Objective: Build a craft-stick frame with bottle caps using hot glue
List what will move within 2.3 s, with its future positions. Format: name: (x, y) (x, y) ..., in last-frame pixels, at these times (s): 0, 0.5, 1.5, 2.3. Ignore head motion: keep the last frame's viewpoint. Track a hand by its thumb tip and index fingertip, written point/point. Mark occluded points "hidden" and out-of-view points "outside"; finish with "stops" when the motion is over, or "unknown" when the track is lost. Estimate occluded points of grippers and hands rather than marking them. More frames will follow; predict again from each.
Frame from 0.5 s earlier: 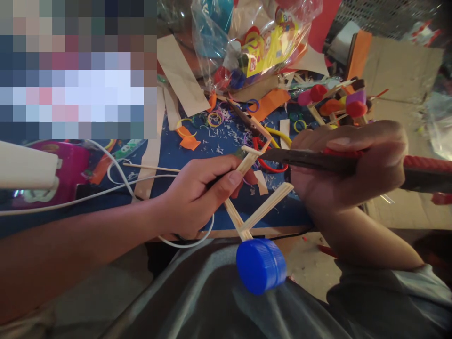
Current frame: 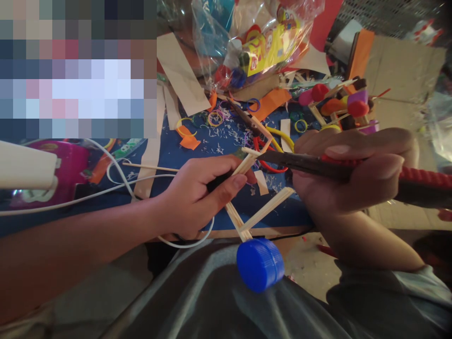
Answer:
red and black utility knife: (357, 171) (356, 171) (356, 171) (352, 160)
right hand: (393, 160)/(331, 151) (376, 165)/(326, 155) (335, 134)/(305, 139) (361, 134)/(315, 146)

